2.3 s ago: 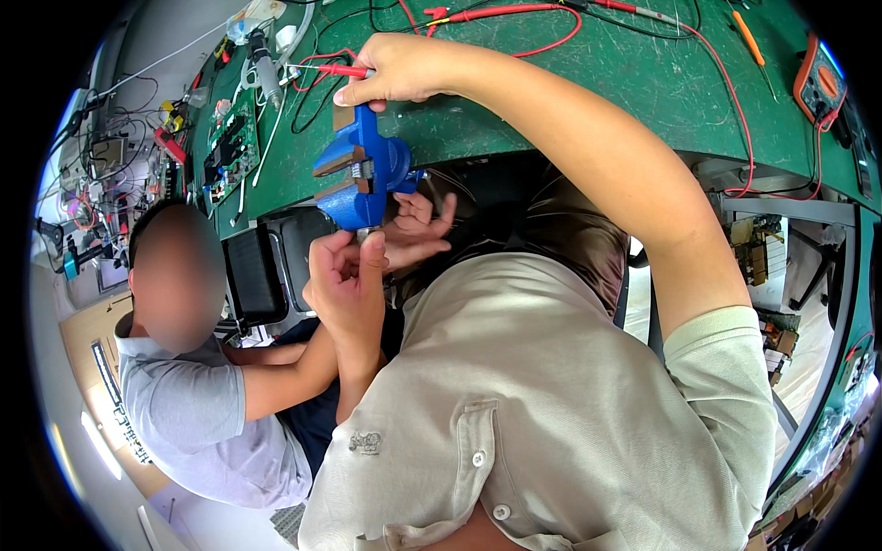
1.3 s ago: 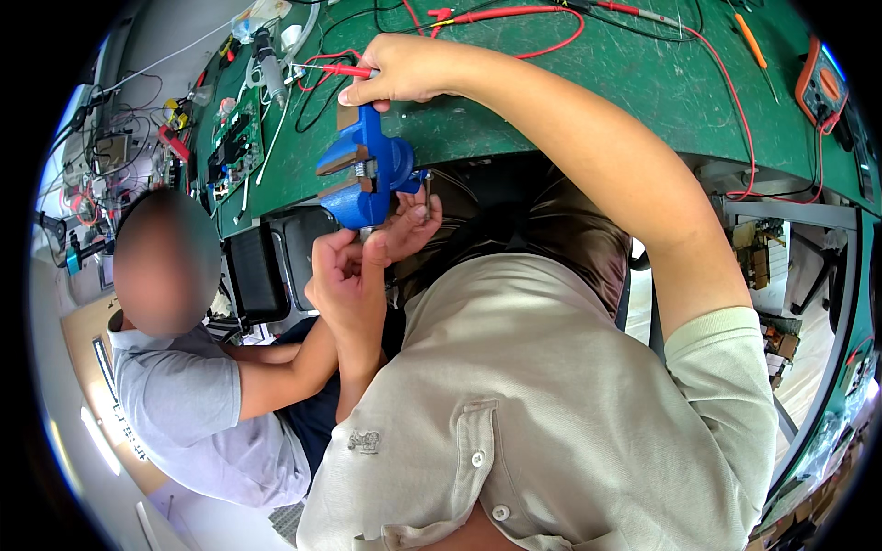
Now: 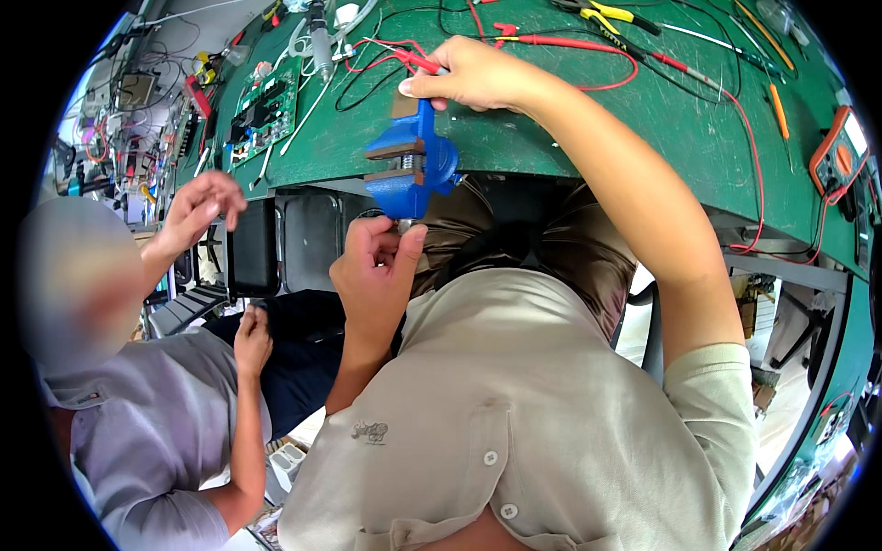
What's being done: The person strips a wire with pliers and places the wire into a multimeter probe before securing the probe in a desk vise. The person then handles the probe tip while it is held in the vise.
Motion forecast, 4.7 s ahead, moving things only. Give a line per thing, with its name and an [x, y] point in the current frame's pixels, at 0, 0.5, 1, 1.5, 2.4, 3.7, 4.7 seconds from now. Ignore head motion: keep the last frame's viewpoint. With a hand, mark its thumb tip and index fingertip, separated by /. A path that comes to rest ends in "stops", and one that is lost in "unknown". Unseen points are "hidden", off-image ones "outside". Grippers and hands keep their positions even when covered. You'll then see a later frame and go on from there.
red and grey multimeter probe: [423, 62] [454, 50] outside [316, 80] [374, 165] [379, 166] [396, 162]
left hand: [420, 230]/[393, 227] [426, 243]/[399, 225] [350, 174]/[343, 157] [308, 97]/[315, 75] [372, 173]/[372, 153] [372, 176]/[383, 163] [382, 161]/[390, 150]
right hand: [400, 93]/[435, 101] [468, 68]/[459, 77] outside [312, 112]/[318, 103] [524, 188]/[516, 170] [475, 236]/[480, 224] [499, 205]/[499, 187]

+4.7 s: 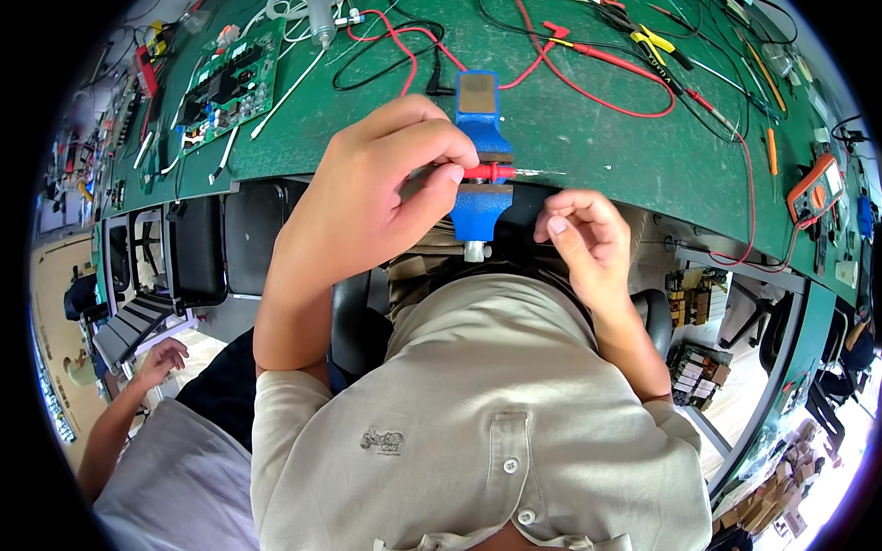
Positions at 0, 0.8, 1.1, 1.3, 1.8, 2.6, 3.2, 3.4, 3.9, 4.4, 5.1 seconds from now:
red and grey multimeter probe: [473, 172] [487, 172] [490, 172] [490, 173] [496, 175] [474, 172] [480, 174] [481, 173] [487, 173] [486, 174] [481, 178]
metal vise handle: [455, 251] [455, 251] [455, 251] [455, 251] [455, 251] [444, 252] [506, 256] [508, 255] [505, 251] [452, 250] [493, 251]
left hand: [449, 168]/[467, 156] [459, 167]/[459, 128] [465, 163]/[465, 121] [464, 161]/[461, 121] [469, 168]/[465, 125] [413, 258]/[419, 247] [547, 332]/[566, 288] [535, 313]/[539, 291] [543, 262]/[552, 253] [439, 261]/[440, 253] [525, 291]/[540, 246]
right hand: [551, 224]/[550, 204] [531, 208]/[531, 157] [517, 201]/[520, 156] [515, 195]/[517, 158] [513, 189]/[518, 165] [525, 187]/[528, 160] [527, 183]/[530, 158] [528, 184]/[533, 161] [535, 180]/[536, 160] [531, 185]/[538, 159] [526, 186]/[531, 166]

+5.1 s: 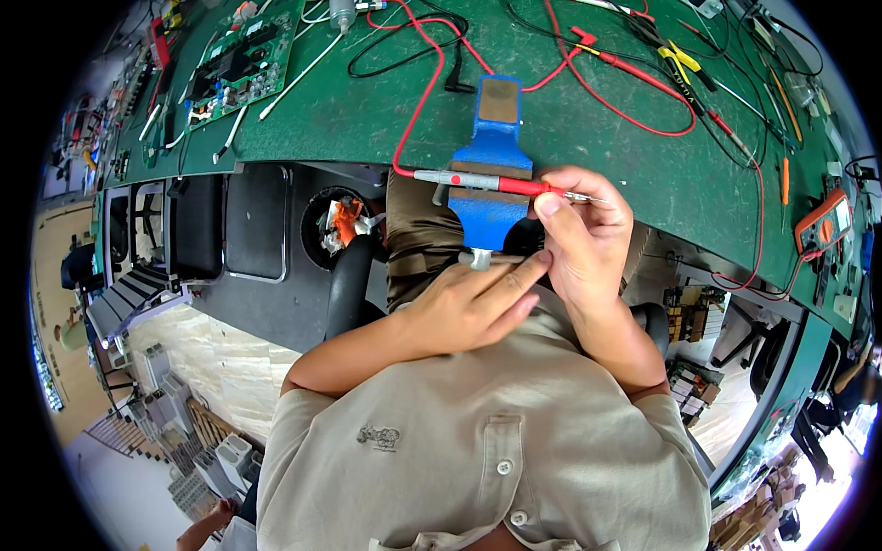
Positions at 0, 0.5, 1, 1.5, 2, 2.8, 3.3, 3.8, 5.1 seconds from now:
metal vise handle: [499, 258] [461, 255] [500, 263] [500, 262] [501, 259] [508, 264] [504, 263] [502, 258] [481, 262]
left hand: [527, 300]/[547, 257] [446, 273]/[440, 272] [524, 329]/[551, 273] [527, 300]/[551, 270] [520, 287]/[544, 266] [455, 184]/[434, 191] [450, 176]/[444, 195] [452, 178]/[439, 194] [449, 187]/[428, 197]
right hand: [540, 196]/[548, 176] [536, 202]/[544, 177] [535, 201]/[541, 177] [536, 202]/[542, 179] [535, 201]/[540, 178] [514, 273]/[534, 296] [527, 270]/[539, 289] [534, 260]/[515, 270] [601, 221]/[596, 211]

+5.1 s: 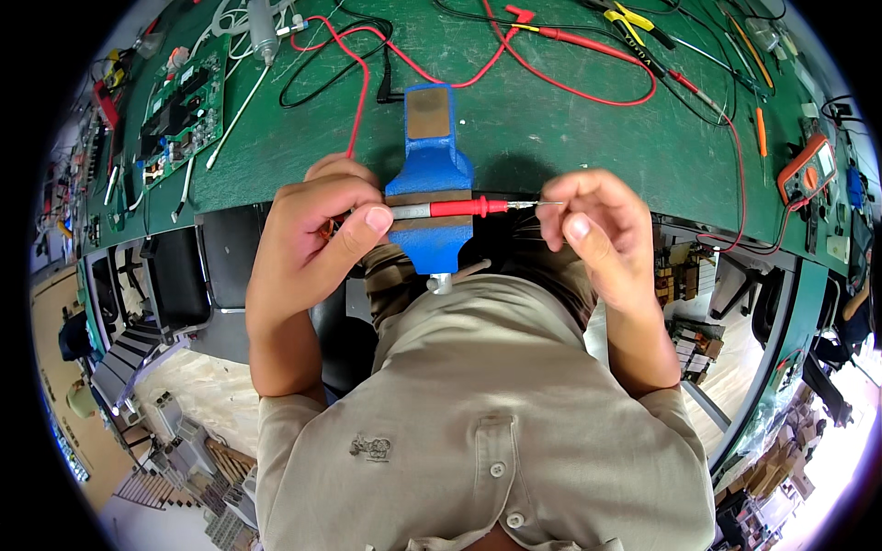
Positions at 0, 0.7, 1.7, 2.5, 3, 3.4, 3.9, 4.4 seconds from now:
red and grey multimeter probe: [430, 209] [521, 206] [434, 214] stops
black soldering iron: hidden hidden hidden outside outside hidden hidden [816, 103]
left hand: [393, 215]/[376, 225] [482, 214]/[486, 199] [356, 115]/[355, 88] [277, 126]/[278, 126] [278, 129]/[278, 129] [280, 130]/[280, 130] [311, 44]/[318, 39] [688, 57]/[693, 56]
right hand: [564, 219]/[558, 208] [528, 221]/[525, 212] [659, 37]/[635, 20] unknown

